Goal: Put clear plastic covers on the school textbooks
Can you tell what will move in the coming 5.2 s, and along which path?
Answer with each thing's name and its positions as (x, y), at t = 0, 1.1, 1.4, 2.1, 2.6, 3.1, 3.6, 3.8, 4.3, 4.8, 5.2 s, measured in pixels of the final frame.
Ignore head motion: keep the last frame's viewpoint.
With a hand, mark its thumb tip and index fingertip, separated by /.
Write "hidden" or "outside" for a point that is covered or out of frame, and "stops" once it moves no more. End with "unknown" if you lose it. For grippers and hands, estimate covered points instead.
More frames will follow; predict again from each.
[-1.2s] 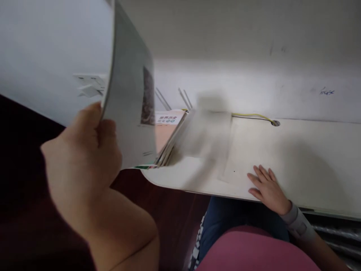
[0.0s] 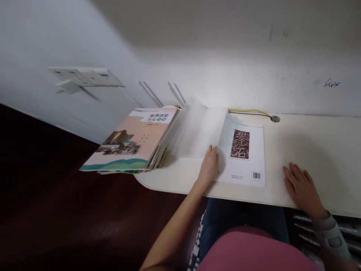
white and teal calligraphy textbook: (241, 152) (238, 153) (237, 154) (250, 152) (254, 152) (258, 152) (259, 152) (260, 153) stops
clear plastic book cover: (262, 154) (262, 154) (262, 154) (262, 154) (262, 154) (262, 154) (276, 162) (278, 162) (276, 164) (274, 163) (272, 162)
left hand: (217, 156)/(217, 147) (214, 157)/(212, 150) (215, 157)/(214, 151) (272, 182)/(285, 170) (294, 192)/(288, 173) (299, 182)/(293, 167) (302, 181)/(296, 166) (304, 185)/(298, 168) (307, 187)/(300, 171) (303, 182)/(296, 165) (302, 186)/(298, 169)
right hand: (287, 180)/(284, 168) (256, 190)/(253, 176) (256, 189)/(253, 176) (294, 186)/(295, 172) (294, 195)/(295, 178) (296, 195)/(300, 175) (299, 195)/(304, 175) (308, 191)/(306, 174) (312, 189)/(306, 174) (309, 190)/(306, 174) (307, 189)/(302, 178)

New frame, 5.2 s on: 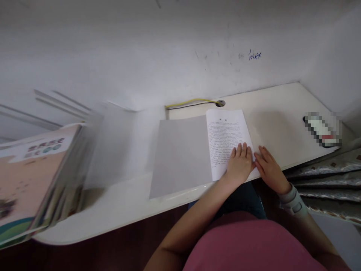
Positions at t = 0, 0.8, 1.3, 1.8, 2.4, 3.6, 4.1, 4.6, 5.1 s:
left hand: (254, 162)/(249, 148) (248, 152)/(243, 136) (257, 159)/(245, 139) (256, 159)/(255, 142) (259, 160)/(254, 143) (257, 164)/(253, 145) (201, 152)/(199, 138) (154, 157)/(158, 159) (153, 157)/(151, 145)
right hand: (256, 164)/(253, 154) (259, 171)/(260, 154) (262, 170)/(260, 157) (260, 173)/(257, 158) (263, 164)/(262, 159) (263, 171)/(264, 156) (268, 168)/(270, 154) (238, 169)/(241, 153) (235, 169)/(237, 155)

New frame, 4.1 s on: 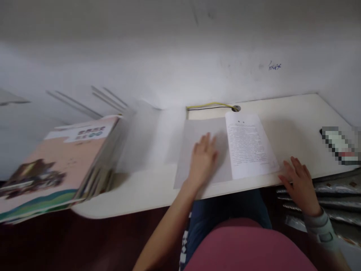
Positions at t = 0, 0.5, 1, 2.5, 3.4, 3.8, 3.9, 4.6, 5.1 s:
white and teal calligraphy textbook: (228, 148) (229, 147) (219, 150) (223, 148) (225, 146) (225, 144) stops
clear plastic book cover: (228, 156) (227, 154) (218, 158) (221, 156) (222, 155) stops
left hand: (216, 152)/(215, 139) (173, 152)/(176, 154) (173, 152)/(172, 140) (179, 153)/(175, 146) (178, 153)/(176, 146) stops
right hand: (280, 176)/(282, 162) (248, 174)/(252, 158) (246, 173)/(248, 160) (228, 172)/(235, 151) (227, 170)/(236, 148) (235, 163)/(242, 146) (240, 161)/(245, 146) (247, 161)/(251, 148) (231, 176)/(235, 155)

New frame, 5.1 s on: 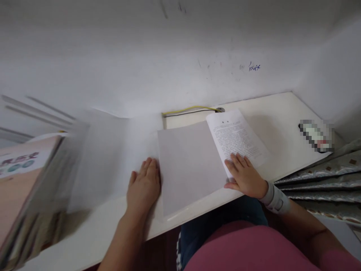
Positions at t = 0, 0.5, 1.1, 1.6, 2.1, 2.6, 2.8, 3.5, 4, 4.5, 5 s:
white and teal calligraphy textbook: (216, 151) (216, 150) (220, 150) (220, 150) (218, 155) (221, 154) (219, 156) (240, 146) (245, 150) stops
clear plastic book cover: (213, 160) (213, 159) (214, 159) (214, 159) (217, 161) (220, 158) (218, 161) (212, 166) (220, 161) stops
left hand: (155, 170)/(153, 161) (155, 171)/(152, 161) (155, 171)/(153, 161) (155, 170)/(153, 160) (159, 173)/(156, 162) (155, 193)/(157, 178) (155, 179)/(154, 173) (131, 190)/(134, 183) (229, 170)/(217, 157) (231, 171)/(218, 156) (232, 172)/(220, 157)
right hand: (225, 183)/(225, 161) (228, 183)/(228, 161) (234, 181)/(237, 160) (230, 172)/(233, 155) (215, 184)/(214, 170) (214, 187)/(214, 174) (206, 188)/(202, 170) (264, 150)/(259, 145) (273, 148)/(271, 141) (268, 150)/(265, 144) (267, 149)/(264, 145)

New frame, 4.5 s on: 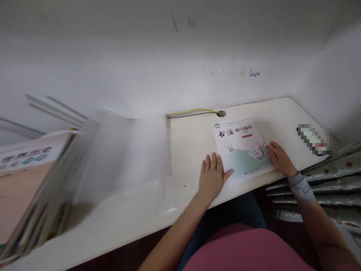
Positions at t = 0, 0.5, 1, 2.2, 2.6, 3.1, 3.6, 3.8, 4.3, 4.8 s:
white and teal calligraphy textbook: (243, 150) (245, 151) (241, 149) (241, 150) (233, 151) (232, 152) (232, 153) (231, 153) (227, 155) (225, 154)
clear plastic book cover: (219, 160) (221, 161) (221, 161) (226, 157) (224, 157) (222, 158) stops
left hand: (231, 171)/(219, 157) (232, 172)/(220, 157) (239, 167)/(236, 157) (209, 166)/(206, 152) (192, 176)/(183, 160) (186, 173)/(174, 158) (177, 172)/(163, 158) (177, 172)/(165, 158) (196, 188)/(197, 174) (202, 194)/(200, 179)
right hand: (268, 152)/(265, 146) (266, 150)/(264, 146) (266, 153)/(257, 145) (225, 170)/(218, 154) (204, 174)/(199, 162) (203, 177)/(199, 163) (199, 183)/(200, 165) (199, 186)/(199, 168) (207, 183)/(197, 173) (207, 182)/(197, 177)

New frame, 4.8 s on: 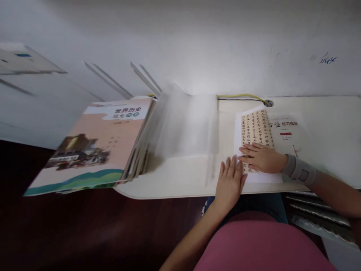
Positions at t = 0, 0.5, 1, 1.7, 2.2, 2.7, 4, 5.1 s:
white and teal calligraphy textbook: (272, 145) (268, 146) (270, 147) (271, 148) (269, 148) (269, 148) (265, 148) (263, 148)
left hand: (243, 175)/(243, 162) (242, 176)/(243, 166) (242, 176)/(244, 168) (247, 178)/(250, 166) (268, 187)/(254, 163) (269, 190)/(257, 163) (263, 189)/(249, 168) (265, 193)/(255, 172)
right hand: (248, 166)/(239, 158) (244, 164)/(236, 153) (236, 124)/(232, 116) (262, 136)/(261, 121) (259, 144)/(258, 126) (258, 144)/(256, 127) (256, 147)/(254, 129) (251, 152)/(253, 132)

